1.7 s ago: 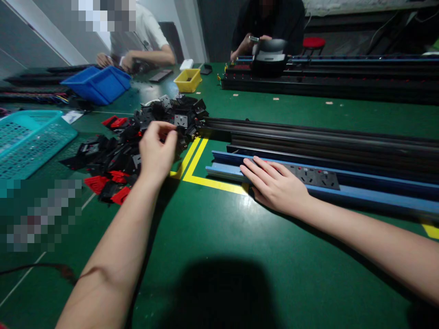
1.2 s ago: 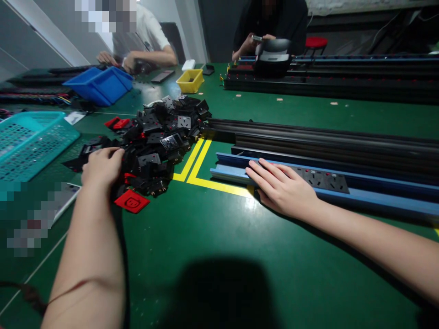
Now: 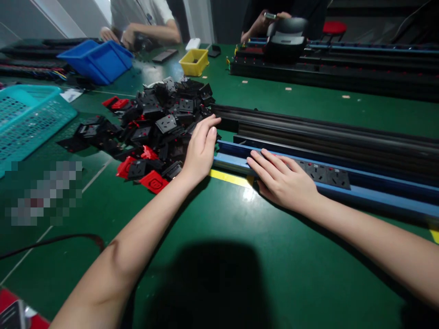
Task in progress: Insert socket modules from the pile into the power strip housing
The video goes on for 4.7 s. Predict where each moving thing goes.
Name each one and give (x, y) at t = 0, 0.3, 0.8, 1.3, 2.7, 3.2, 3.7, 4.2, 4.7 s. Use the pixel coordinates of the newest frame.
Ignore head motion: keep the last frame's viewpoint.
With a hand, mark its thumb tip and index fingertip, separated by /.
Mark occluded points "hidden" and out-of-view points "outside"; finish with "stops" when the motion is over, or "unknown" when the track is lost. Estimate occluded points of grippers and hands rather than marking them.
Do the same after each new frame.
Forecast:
black socket module: (215, 146) (214, 146) (213, 144) (210, 143) (208, 144) (213, 138) (209, 141) (203, 148) (207, 140)
left hand: (213, 131)/(222, 122) (212, 138)/(219, 135) (209, 143)/(215, 138) (209, 142)/(206, 133) (211, 138)/(203, 133) (216, 137)/(205, 132) (203, 130)/(196, 133) (179, 122)/(200, 138) (210, 135)/(201, 131)

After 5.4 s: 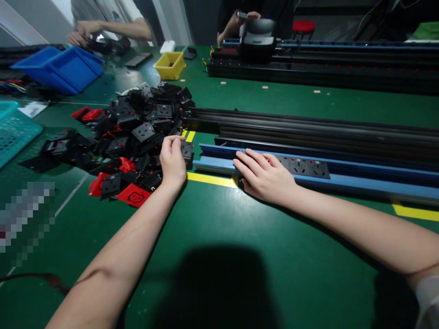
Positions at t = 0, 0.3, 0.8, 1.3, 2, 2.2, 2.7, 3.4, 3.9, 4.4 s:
black socket module: (186, 151) (187, 152) (190, 151) (191, 151) (197, 152) (197, 152) (198, 152) (202, 153) stops
left hand: (177, 139)/(184, 140) (180, 135)/(188, 143) (184, 135)/(192, 142) (179, 136)/(192, 143) (186, 138)/(198, 141) (188, 139)/(199, 142) (191, 141)/(199, 142) (197, 144)/(201, 141) (202, 148)/(202, 140) (203, 149)/(203, 140)

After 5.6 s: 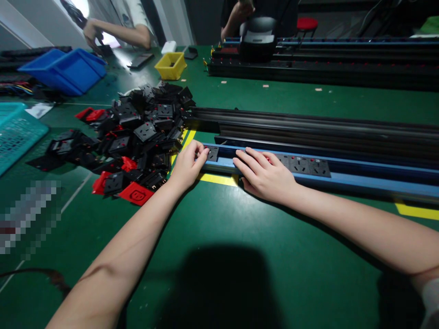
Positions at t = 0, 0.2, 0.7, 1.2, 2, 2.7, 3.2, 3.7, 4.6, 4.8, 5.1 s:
black socket module: (211, 154) (216, 154) (229, 156) (230, 156) (229, 156) (229, 156) (229, 156) (236, 156) stops
row of black and red modules: (291, 164) (291, 164) (291, 164) (291, 164) (291, 164) (291, 164) (291, 164) (299, 165) stops
left hand: (207, 151)/(202, 156) (209, 152)/(205, 156) (230, 175)/(223, 157) (228, 174)/(224, 152) (229, 173)/(225, 151) (212, 153)/(211, 144) (213, 156)/(213, 145) (213, 155)/(213, 147) (196, 145)/(199, 145) (195, 145)/(195, 142) (195, 144)/(196, 139)
right hand: (244, 176)/(235, 159) (244, 176)/(234, 159) (244, 176)/(235, 157) (245, 177)/(233, 158) (244, 177)/(235, 158) (244, 179)/(227, 163) (244, 178)/(228, 163) (243, 177)/(233, 160) stops

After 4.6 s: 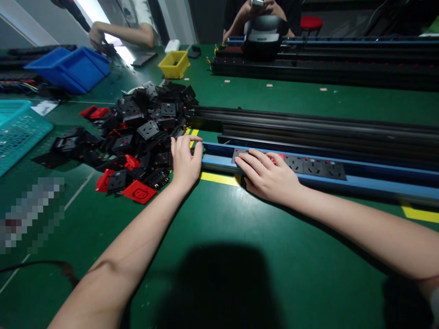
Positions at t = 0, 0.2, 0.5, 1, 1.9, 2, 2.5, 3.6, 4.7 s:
black socket module: hidden hidden hidden hidden (181, 144) (181, 144) (182, 143) (186, 155) (189, 161)
left hand: (199, 144)/(201, 144) (197, 144)/(198, 141) (198, 143)/(199, 138) (196, 142)/(199, 140) (197, 142)/(202, 151) (197, 143)/(203, 151) (197, 145)/(205, 156) (174, 132)/(179, 136) (166, 130)/(171, 141)

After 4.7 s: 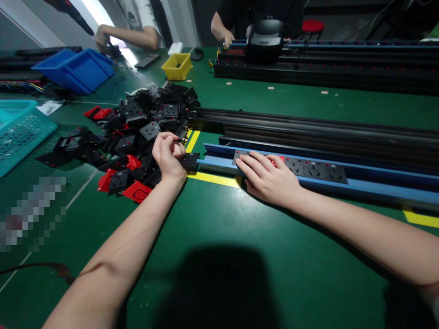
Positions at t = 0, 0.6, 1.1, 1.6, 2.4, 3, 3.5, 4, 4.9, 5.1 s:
black socket module: (190, 162) (194, 155) (192, 154) (190, 152) (190, 141) (191, 147) (195, 151) stops
left hand: (168, 131)/(173, 142) (187, 138)/(199, 152) (175, 134)/(197, 151) (175, 139)/(178, 141) (196, 139)/(187, 134) (178, 137)/(190, 137) (185, 139)/(196, 141) (184, 137)/(196, 142) (190, 138)/(201, 143) (190, 138)/(201, 143)

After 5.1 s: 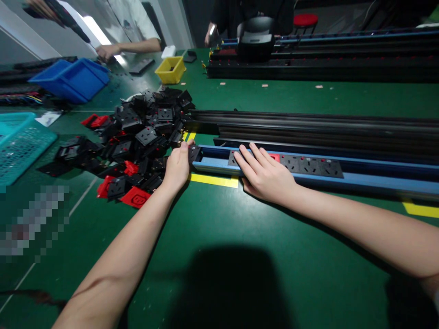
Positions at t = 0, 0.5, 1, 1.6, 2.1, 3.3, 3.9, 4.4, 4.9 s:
black socket module: (193, 154) (194, 153) (195, 153) (196, 154) (196, 154) (203, 155) (204, 155) (220, 157) (221, 157)
left hand: (184, 141)/(197, 145) (186, 142)/(195, 143) (189, 145)/(196, 143) (192, 146)/(194, 142) (193, 147)/(195, 142) (205, 153)/(195, 160) (205, 154)/(194, 160) (209, 157)/(207, 161) (222, 175)/(215, 151)

